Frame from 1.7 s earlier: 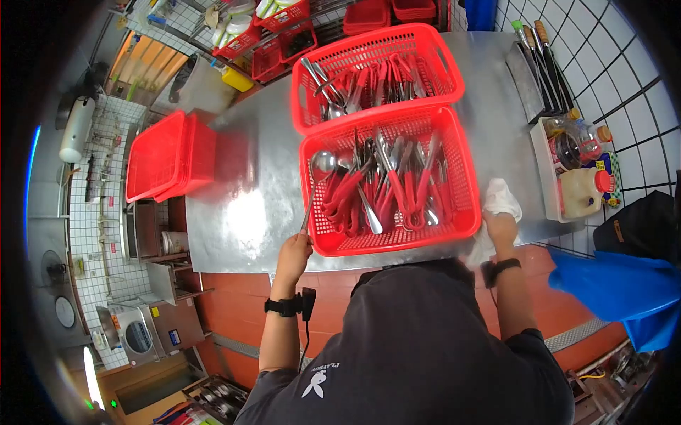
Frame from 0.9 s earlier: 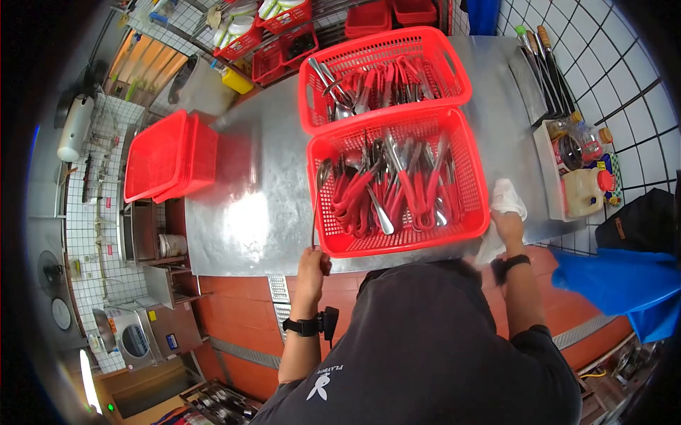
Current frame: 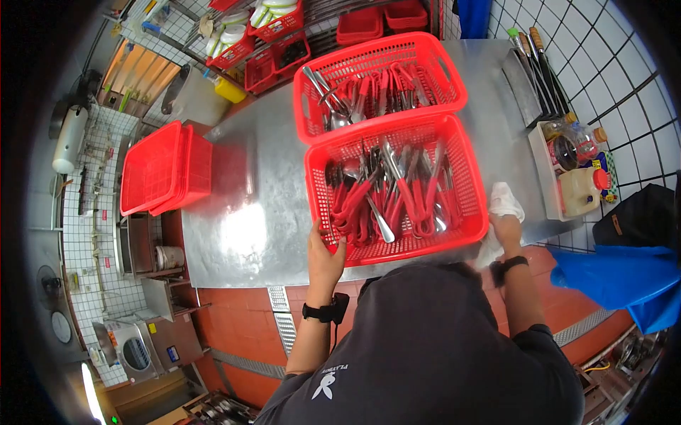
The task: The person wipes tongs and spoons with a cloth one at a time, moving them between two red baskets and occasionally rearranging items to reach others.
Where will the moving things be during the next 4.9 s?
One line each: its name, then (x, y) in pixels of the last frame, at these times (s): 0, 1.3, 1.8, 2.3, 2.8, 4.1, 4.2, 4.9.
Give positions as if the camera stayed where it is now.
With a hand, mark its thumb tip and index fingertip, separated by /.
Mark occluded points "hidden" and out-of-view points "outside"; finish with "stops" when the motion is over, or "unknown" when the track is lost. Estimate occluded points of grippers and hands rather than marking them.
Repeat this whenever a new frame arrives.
white cloth: (502, 210) (499, 207) (501, 202) (500, 204) (499, 208) (330, 269) (353, 268) (351, 274)
red-handled steel tongs: hidden hidden hidden hidden (342, 39) (322, 254) (343, 272) (329, 294)
left hand: (341, 238)/(317, 222) (421, 110)/(420, 88) (409, 74)/(409, 67) (400, 70)/(402, 66) (342, 64)/(338, 65) (315, 308)/(318, 285) (321, 317)/(328, 299) (313, 312)/(310, 313)
right hand: (490, 216)/(500, 222) (491, 209)/(496, 213) (491, 205)/(495, 196) (491, 208)/(494, 203) (488, 209)/(495, 214) (318, 302)/(315, 274) (356, 257)/(355, 241) (348, 276)/(357, 250)

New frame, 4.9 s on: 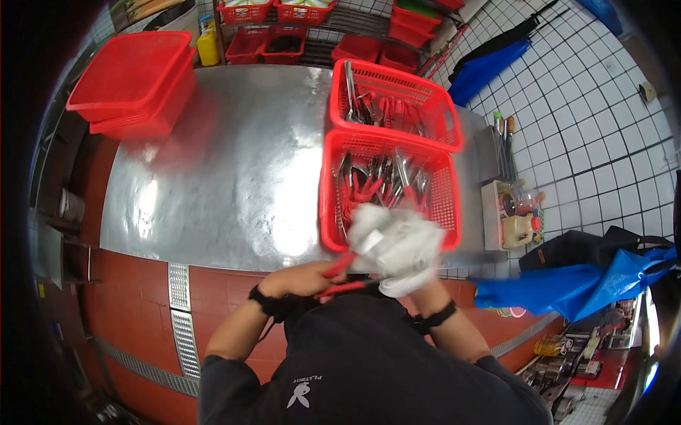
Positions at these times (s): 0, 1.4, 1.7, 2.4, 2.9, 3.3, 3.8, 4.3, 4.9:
white cloth: (398, 246) (504, 240) (481, 236) (480, 262) (477, 267) (485, 260) (471, 258) (472, 240) (471, 237)
red-handled steel tongs: (353, 271) (397, 207) (388, 188) (383, 189) (362, 188) (387, 178) (362, 187) stops
red-handled steel tongs: hidden hidden hidden hidden hidden (478, 197) (472, 196) (493, 194) (465, 201)
left hand: (335, 289)/(333, 289) (381, 245)/(388, 240) (381, 204)/(378, 201) (346, 215)/(344, 205) (367, 202)/(367, 190) (440, 205)/(432, 192) (464, 234)/(462, 224) (490, 217)/(489, 206) (478, 226)/(471, 222)
right hand: (401, 246)/(406, 225) (519, 235)/(511, 225) (498, 234)/(487, 227) (500, 255)/(494, 249) (499, 257)/(492, 256) (502, 250)/(495, 248) (493, 248)/(479, 246) (480, 225)/(475, 230) (478, 224)/(474, 230)

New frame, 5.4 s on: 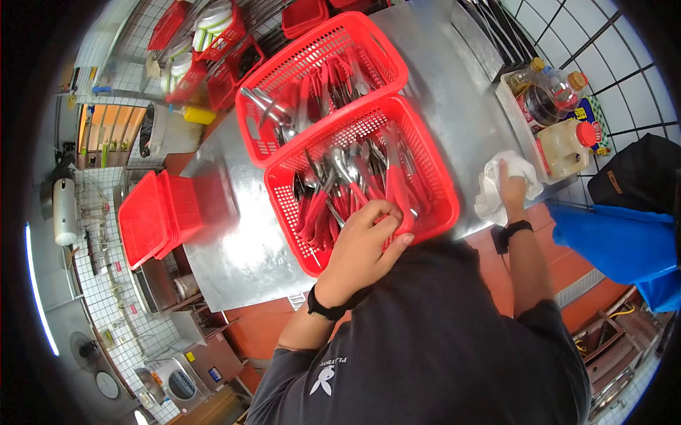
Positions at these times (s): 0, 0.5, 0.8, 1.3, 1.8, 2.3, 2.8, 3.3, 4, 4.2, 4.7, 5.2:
white cloth: (502, 183) (502, 191) (501, 185) (503, 182) (502, 185) (493, 206) (481, 249) (502, 189) (502, 172) stops
left hand: (407, 238)/(397, 228) (421, 257)/(415, 248) (406, 219)/(399, 214) (395, 225)/(392, 220) (350, 244)/(348, 242) (357, 252)/(344, 244) (355, 256)/(352, 251) (358, 253)/(355, 248) (354, 81)/(349, 73) (348, 71)/(347, 62) (349, 57)/(353, 51) (317, 47)/(320, 43)
right hand: (501, 161)/(503, 172) (497, 170)/(500, 183) (500, 157)/(509, 173) (503, 152)/(510, 168) (503, 155)/(510, 169) (481, 188)/(490, 203) (474, 255)/(489, 240) (497, 208)/(511, 188) (493, 197)/(508, 176) stops

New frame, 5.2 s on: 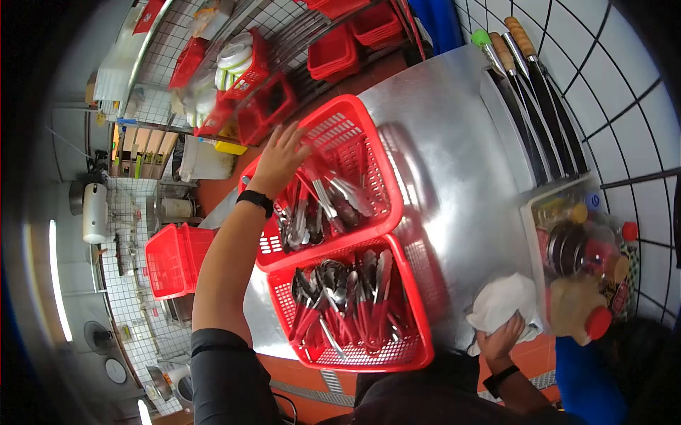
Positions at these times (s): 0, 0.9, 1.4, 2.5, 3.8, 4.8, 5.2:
white cloth: (503, 305) (507, 296) (337, 394) (306, 370) (372, 357) (352, 384) (323, 391)
nested red-handled steel tongs: (325, 189) (203, 349) (238, 376) (335, 386) (340, 389) (340, 387) (328, 371)
left hand: (303, 157)/(307, 150) (207, 372)/(215, 374) (246, 389)/(254, 392) (324, 405)/(326, 395) (325, 401)/(325, 394) (327, 400)/(326, 389) (326, 399)/(327, 387)
right hand: (483, 328)/(508, 310) (492, 312)/(510, 303) (341, 407)/(329, 376) (318, 385)/(316, 375) (387, 378)/(394, 359) (352, 393)/(358, 374) (318, 394)/(315, 381)

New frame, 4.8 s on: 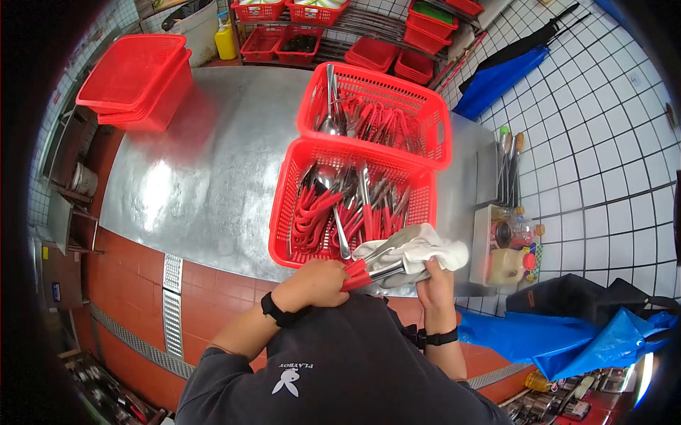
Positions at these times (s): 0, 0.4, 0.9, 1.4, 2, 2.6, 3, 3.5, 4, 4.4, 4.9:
white cloth: (420, 251) (401, 251) (440, 253) (411, 255) (440, 246) (405, 252) (399, 249) (401, 256) (447, 254) (446, 268) (438, 273)
nested red-handled steel tongs: (381, 268) (388, 239) (372, 264) (406, 271) (397, 275) (397, 271) (406, 266) (357, 227) (375, 259) (339, 230) (391, 226)
left hand: (344, 293)/(337, 282) (354, 286)/(348, 275) (335, 295)/(331, 285) (360, 301)/(364, 290) (352, 303)/(348, 295) (356, 305)/(357, 295) (358, 296)/(354, 285) (326, 276)/(320, 268) (337, 289)/(334, 279) (331, 269)/(318, 265) (393, 255)/(383, 247)
right hand: (429, 254)/(431, 239) (381, 261)/(382, 245) (463, 248)/(459, 238) (412, 266)/(413, 242) (446, 249)/(454, 236) (401, 271)/(403, 243) (413, 251)/(416, 238) (399, 267)/(396, 245) (471, 249)/(468, 242) (458, 270)/(453, 277) (430, 271)/(429, 282)

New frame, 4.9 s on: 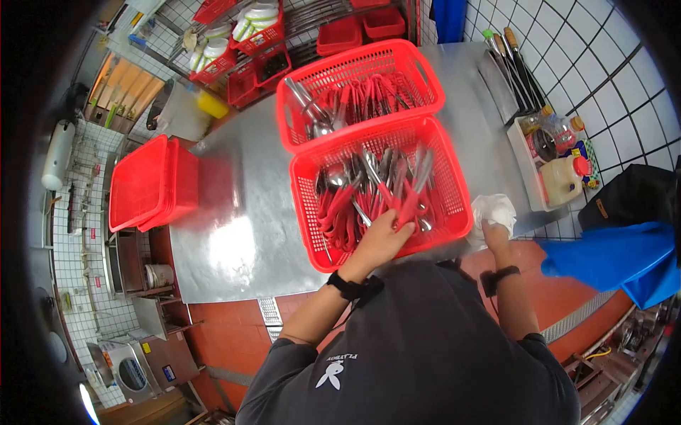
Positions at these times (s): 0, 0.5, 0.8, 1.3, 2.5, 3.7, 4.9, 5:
white cloth: (493, 217) (491, 214) (493, 212) (486, 207) (480, 193) (475, 170) (469, 199) (466, 201)
red-handled steel tongs: hidden hidden hidden hidden hidden (324, 110) (268, 232) (271, 230)
left hand: (413, 226)/(404, 221) (414, 233)/(416, 206) (374, 240)/(378, 234) (364, 245)/(365, 241) (335, 257)/(336, 253) (318, 107)/(311, 108) (260, 231)/(248, 238) (263, 232)/(253, 239)
right hand: (482, 218)/(488, 229) (482, 219)/(488, 231) (482, 218)/(489, 227) (473, 208)/(471, 211) (473, 212)/(483, 195) (470, 175)/(488, 163) (458, 230)/(471, 212) (453, 235)/(468, 216)

